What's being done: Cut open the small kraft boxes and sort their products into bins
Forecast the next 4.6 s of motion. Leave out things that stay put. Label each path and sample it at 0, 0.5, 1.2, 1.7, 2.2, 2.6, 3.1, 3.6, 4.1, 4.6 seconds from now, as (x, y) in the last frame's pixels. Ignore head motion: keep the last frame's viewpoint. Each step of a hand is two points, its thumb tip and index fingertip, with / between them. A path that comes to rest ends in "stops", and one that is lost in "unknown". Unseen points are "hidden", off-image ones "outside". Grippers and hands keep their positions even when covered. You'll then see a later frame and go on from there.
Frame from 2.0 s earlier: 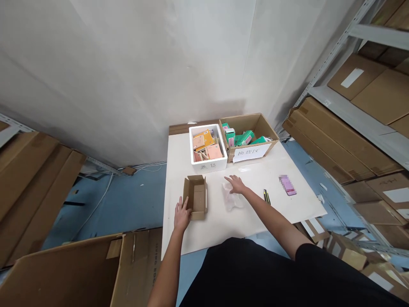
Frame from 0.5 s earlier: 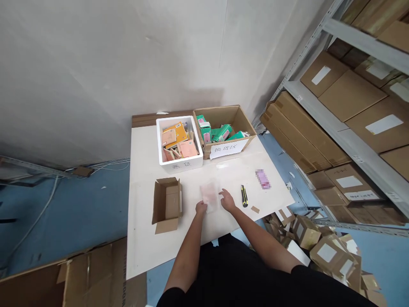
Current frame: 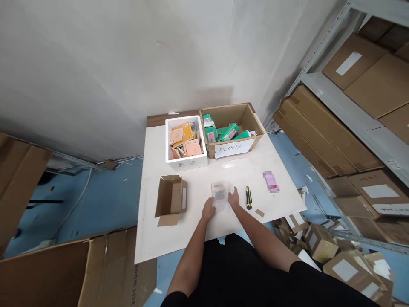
clear plastic wrap: (220, 196) (221, 195) (228, 192) (225, 199) stops
pink product pack with colorful print: (219, 193) (215, 190) (215, 190) (213, 189) (217, 186) (227, 170) (224, 167) (220, 170) (203, 172) (190, 167)
left hand: (214, 210)/(214, 198) (210, 218)/(212, 204) (202, 208)/(204, 201) (209, 195)/(210, 192) (215, 192)/(212, 186) (219, 179)/(211, 165) (229, 176)/(222, 163) (214, 180)/(206, 168) (207, 182)/(202, 169) (177, 178)/(176, 169)
right hand: (230, 191)/(231, 185) (219, 207)/(214, 199) (236, 201)/(233, 190) (222, 207)/(214, 197) (221, 191)/(221, 183) (233, 175)/(231, 164) (228, 183)/(222, 170) (229, 178)/(226, 169) (210, 188)/(204, 176) (196, 176)/(198, 168)

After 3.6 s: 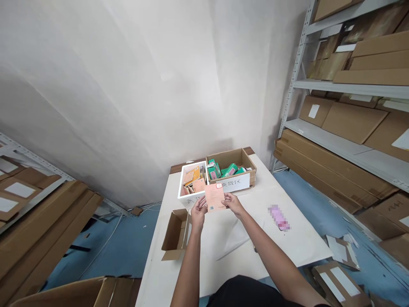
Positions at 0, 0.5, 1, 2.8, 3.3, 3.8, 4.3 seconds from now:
clear plastic wrap: (230, 240) (230, 240) (230, 240) (230, 240) (233, 228) (199, 214) hidden
pink product pack with colorful print: (215, 197) (201, 199) (193, 197) (198, 185) stops
left hand: (208, 203)/(204, 196) (202, 204)/(200, 196) (182, 203)/(183, 198) (209, 257)/(212, 245) (232, 248)/(233, 234) (181, 244)/(182, 230) (175, 257)/(173, 241)
right hand: (220, 201)/(220, 196) (204, 208)/(200, 200) (195, 201)/(198, 196) (241, 244)/(240, 236) (230, 237)/(230, 235) (203, 220)/(204, 216) unknown

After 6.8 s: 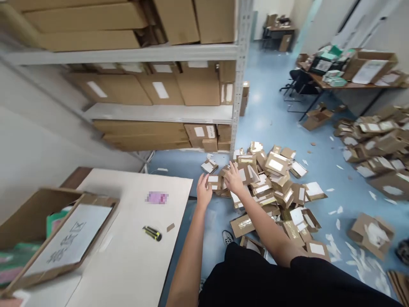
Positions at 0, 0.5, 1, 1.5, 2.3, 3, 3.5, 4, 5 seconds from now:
left hand: (208, 184)/(209, 174) (131, 280)/(124, 267) outside unknown
right hand: (226, 179)/(222, 171) (156, 245)/(141, 240) outside unknown

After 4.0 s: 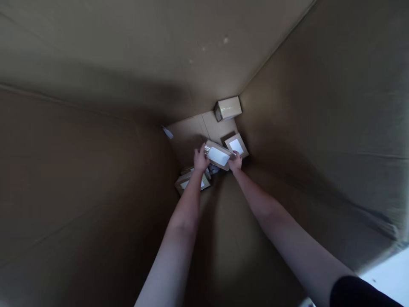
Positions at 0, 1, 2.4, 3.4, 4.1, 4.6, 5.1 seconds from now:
taped kraft box with white label: (218, 156) hidden outside outside outside outside outside

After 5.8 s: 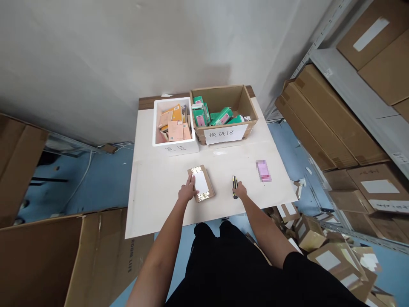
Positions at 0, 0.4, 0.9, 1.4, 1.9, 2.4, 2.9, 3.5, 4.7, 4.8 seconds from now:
taped kraft box with white label: (201, 183) (200, 185) (197, 185) (199, 184) (193, 180) (195, 178) (195, 179) (193, 180) (190, 182) (191, 182)
yellow and black utility knife: (235, 187) (201, 171) (203, 176) (211, 201) (215, 169) (219, 184) (219, 191) (209, 164) (215, 183) (215, 184)
left hand: (197, 191)/(194, 176) (198, 192)/(196, 176) (195, 192)/(197, 177) (196, 191)/(198, 177) (195, 191)/(192, 183) (191, 184)/(194, 176) (191, 184)/(194, 175) (186, 191)/(187, 191) (194, 189)/(194, 178) (195, 189)/(194, 178)
right hand: (234, 188)/(237, 185) (199, 177)/(201, 168) (200, 184)/(199, 176) (210, 210)/(207, 201) (206, 179)/(214, 169) (215, 181)/(215, 179) (214, 189)/(215, 187) (200, 168)/(209, 163) (210, 180)/(210, 183) (210, 181)/(211, 184)

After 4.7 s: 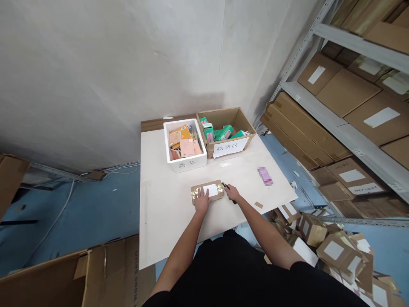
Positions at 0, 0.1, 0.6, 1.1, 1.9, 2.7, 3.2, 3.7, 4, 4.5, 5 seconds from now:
taped kraft box with white label: (207, 192) (207, 192) (209, 190) (212, 190) (194, 197) (194, 199) (197, 196) (201, 194) stops
yellow and black utility knife: (228, 191) (228, 191) (226, 196) (223, 189) (208, 200) (189, 184) (218, 219) (218, 181) (226, 192) (218, 184) hidden
left hand: (210, 199)/(208, 189) (210, 199)/(208, 189) (204, 191)/(202, 185) (205, 203)/(208, 196) (186, 203)/(185, 197) (194, 206)/(188, 189) (195, 203)/(187, 189) (204, 205)/(197, 198) (203, 200)/(200, 190) stops
right hand: (224, 188)/(225, 191) (225, 189)/(226, 192) (220, 193)/(225, 193) (220, 181)/(220, 185) (204, 191)/(204, 194) (187, 195)/(190, 190) (214, 219)/(216, 219) (213, 184)/(218, 184) (222, 184)/(223, 191) (215, 183)/(218, 190) unknown

